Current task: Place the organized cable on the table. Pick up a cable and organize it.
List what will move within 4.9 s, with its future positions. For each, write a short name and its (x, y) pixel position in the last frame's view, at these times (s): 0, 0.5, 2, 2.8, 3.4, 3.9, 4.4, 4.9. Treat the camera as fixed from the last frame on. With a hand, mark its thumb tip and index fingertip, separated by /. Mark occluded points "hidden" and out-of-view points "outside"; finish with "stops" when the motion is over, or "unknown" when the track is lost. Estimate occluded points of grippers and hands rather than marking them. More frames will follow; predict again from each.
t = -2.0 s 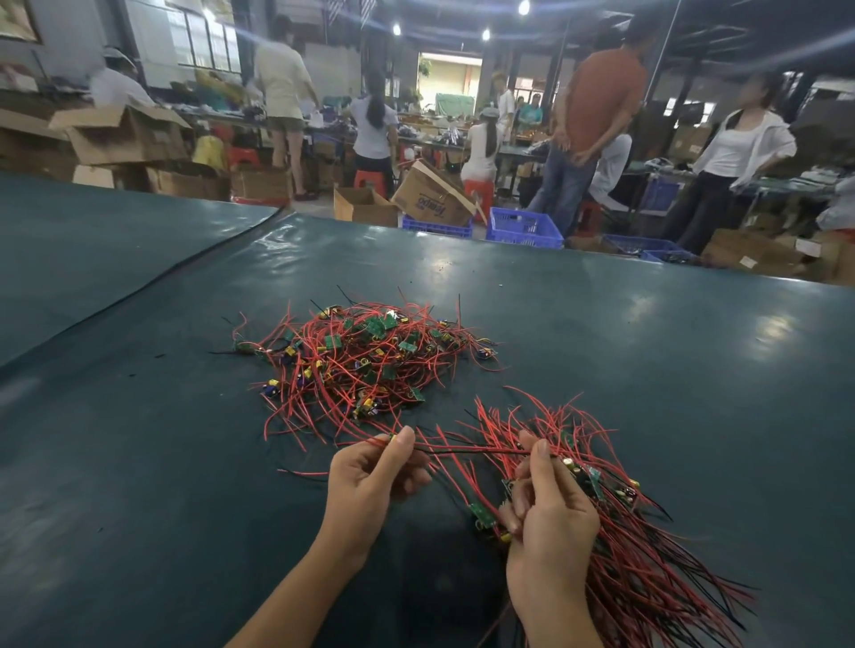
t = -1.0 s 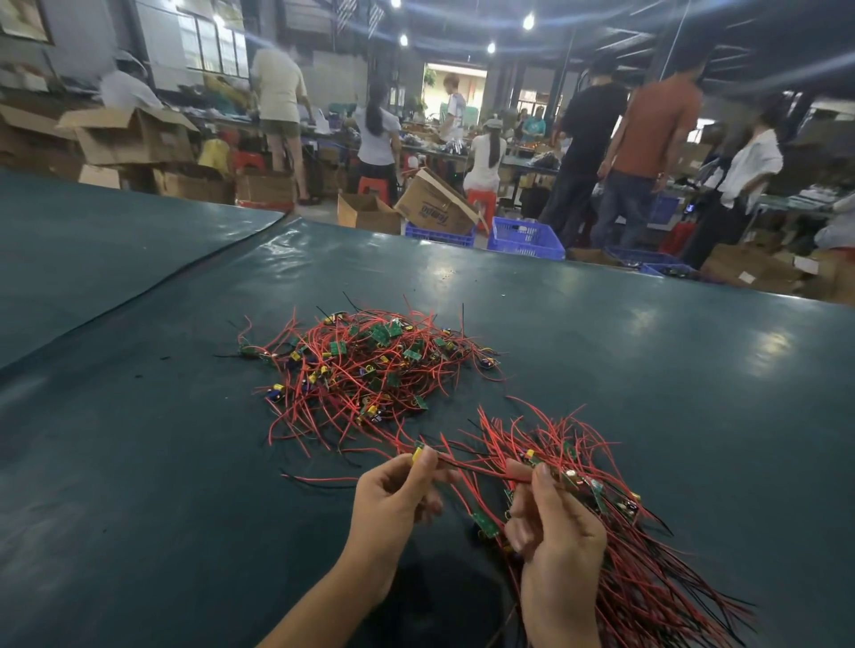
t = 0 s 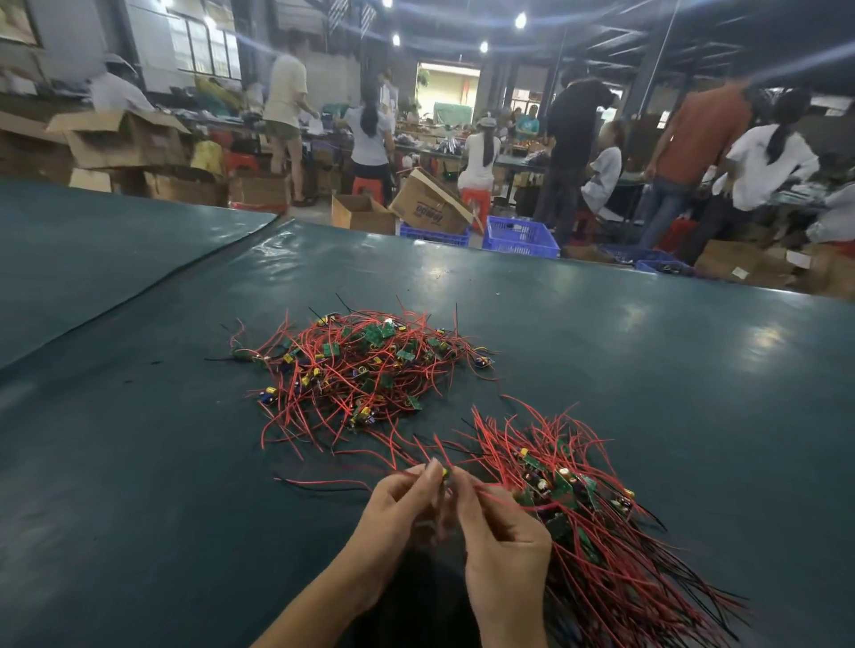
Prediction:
small circuit board with red and black wires: (444, 477) (427, 473) (531, 459) stops
small circuit board with red and black wires: (350, 485) (350, 485) (350, 485) (385, 491) (436, 494) (441, 505) (424, 465) (428, 474)
left hand: (452, 459)/(454, 504) (430, 449)/(422, 500) (442, 462)/(443, 482) (427, 499)/(394, 479) (461, 491)/(463, 476) (430, 456)/(445, 524) (411, 442)/(427, 446) (457, 474)/(446, 490)
right hand: (454, 482)/(443, 475) (520, 459)/(503, 451) (558, 472)/(505, 490) (518, 464)/(546, 423) (450, 486)/(442, 465) (471, 487)/(444, 513) (507, 474)/(495, 478) (454, 482)/(441, 482)

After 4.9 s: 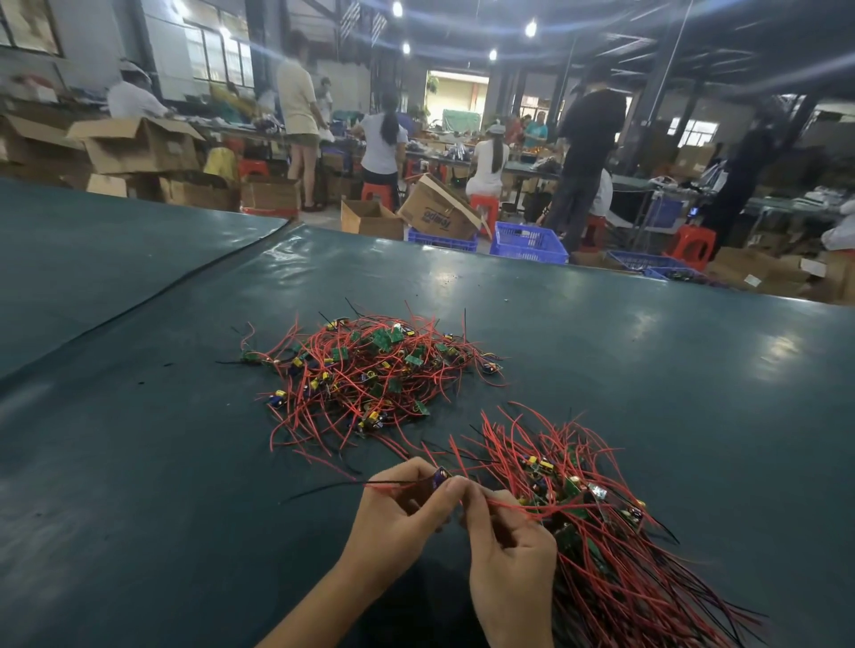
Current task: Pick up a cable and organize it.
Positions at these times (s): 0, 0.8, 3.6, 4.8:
small circuit board with red and black wires: (440, 481) (445, 481) (473, 497) (446, 490)
left hand: (465, 481)/(455, 497) (462, 473)/(462, 502) (472, 476)/(465, 535) (449, 467)/(438, 526)
right hand: (462, 489)/(449, 489) (476, 480)/(456, 498) (493, 475)/(483, 482) (542, 473)/(519, 469)

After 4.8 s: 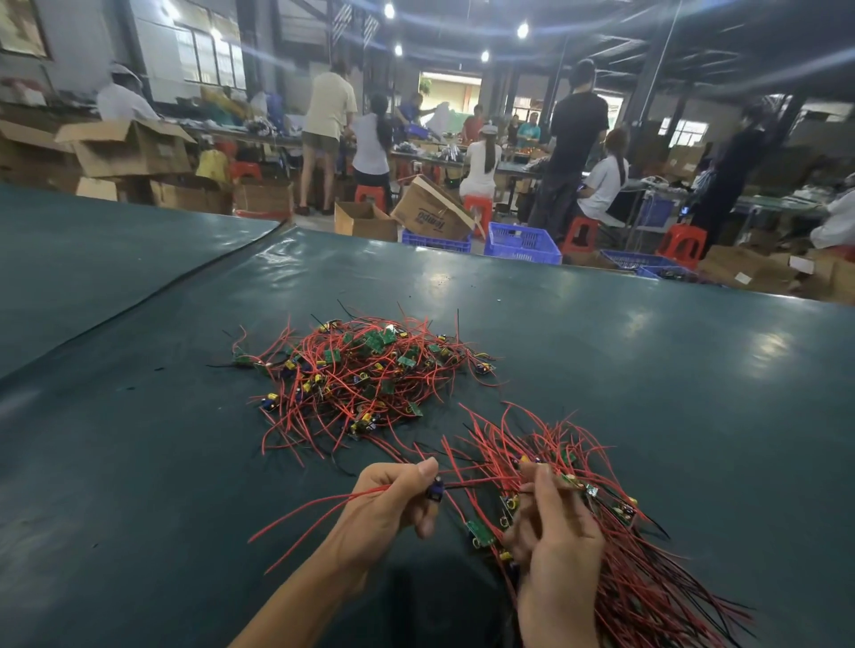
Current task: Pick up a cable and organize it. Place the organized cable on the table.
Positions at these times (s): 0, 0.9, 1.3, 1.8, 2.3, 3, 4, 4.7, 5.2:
small circuit board with red and black wires: (436, 489) (554, 484) hidden hidden hidden hidden hidden hidden hidden
small circuit board with red and black wires: hidden (389, 336) (389, 336) (392, 332) (390, 342) (459, 473) (464, 484) (444, 492) (435, 479)
left hand: (441, 466)/(430, 525) (384, 416)/(396, 464) (390, 354)/(391, 347) (389, 362)/(396, 326) (399, 356)/(395, 321) (463, 494)/(457, 447) (455, 472)/(464, 478) (473, 484)/(471, 513) (447, 459)/(449, 508)
right hand: (533, 471)/(510, 467) (574, 468)/(534, 508) (555, 471)/(522, 456) (510, 467)/(486, 468) (504, 467)/(477, 474) (469, 481)/(459, 473) (505, 478)/(478, 498) (472, 483)/(457, 479) (508, 463)/(491, 457)

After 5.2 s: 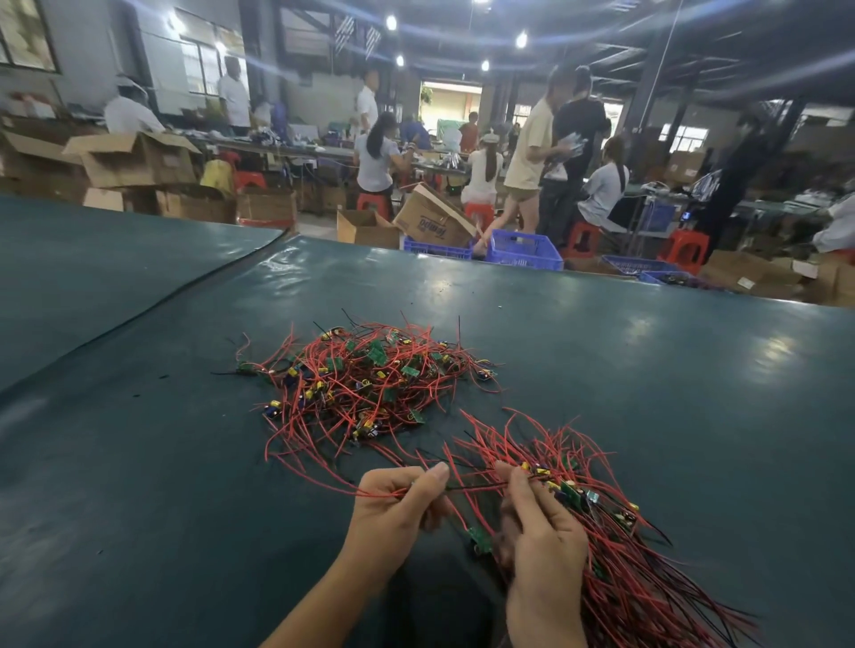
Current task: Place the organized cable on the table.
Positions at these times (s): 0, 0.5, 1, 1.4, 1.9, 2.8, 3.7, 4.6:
small circuit board with red and black wires: (436, 486) (430, 498) (409, 468) (411, 464) (424, 472) (468, 500) (454, 490) (448, 490)
left hand: (447, 466)/(449, 516) (465, 477)/(465, 521) (425, 452)/(434, 489) (429, 451)/(442, 480) (424, 447)/(437, 496) (499, 516)/(491, 530) (465, 470)/(460, 524) (451, 475)/(446, 520)
right hand: (508, 470)/(491, 464) (464, 484)/(438, 499) (540, 472)/(508, 469) (535, 484)/(496, 464) (455, 493)/(434, 489) (483, 488)/(470, 492) (530, 473)/(524, 476) (545, 471)/(522, 469)

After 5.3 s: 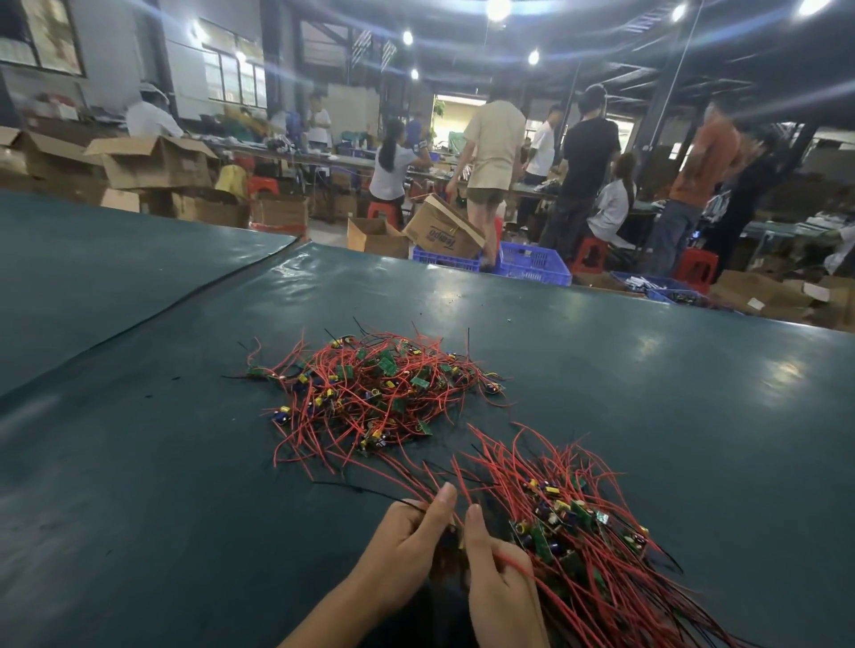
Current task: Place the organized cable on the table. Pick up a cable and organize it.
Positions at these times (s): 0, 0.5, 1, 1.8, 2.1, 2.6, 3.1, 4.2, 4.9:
small circuit board with red and black wires: (453, 529) (504, 510) (552, 492) stops
small circuit board with red and black wires: (387, 362) (387, 362) (387, 362) (395, 365) (406, 352) (454, 487) (474, 505) (453, 513) (428, 495)
left hand: (458, 481)/(448, 555) (419, 425)/(423, 431) (382, 402)/(384, 356) (399, 379)/(382, 393) (402, 353)/(391, 349) (444, 495)/(450, 473) (456, 508)/(440, 498) (459, 493)/(463, 517) (439, 482)/(432, 531)

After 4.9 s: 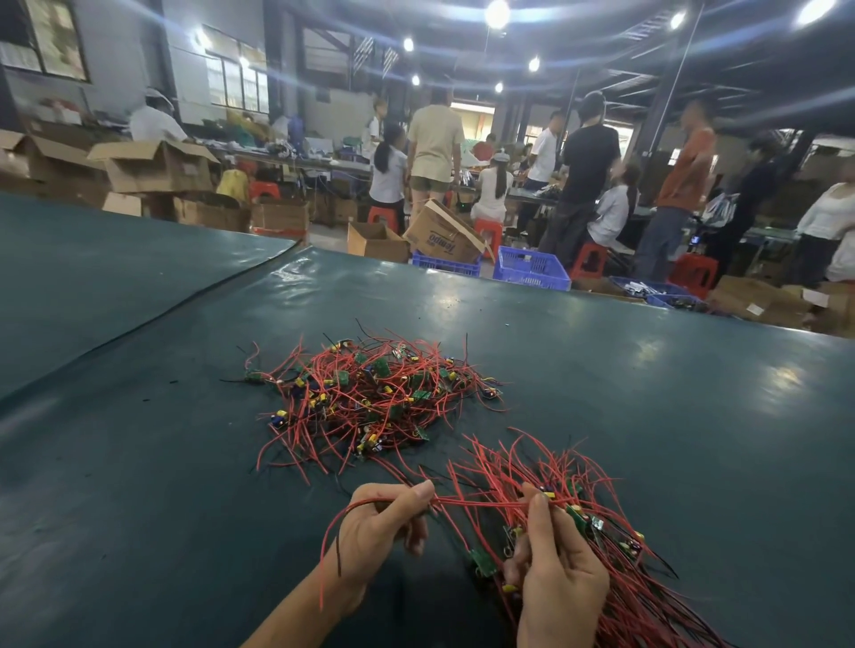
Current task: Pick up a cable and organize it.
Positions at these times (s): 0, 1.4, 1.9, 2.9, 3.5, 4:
small circuit board with red and black wires: (422, 500) (424, 501) (456, 527) (431, 494) (454, 524) (435, 513)
left hand: (434, 487)/(427, 536) (418, 467)/(427, 527) (466, 523)/(463, 554) (440, 484)/(423, 527) (471, 519)/(458, 564) (454, 533)/(414, 593)
right hand: (532, 501)/(515, 487) (457, 517)/(442, 505) (472, 511)/(448, 517) (545, 500)/(521, 495) (478, 506)/(467, 501) (510, 501)/(492, 509)

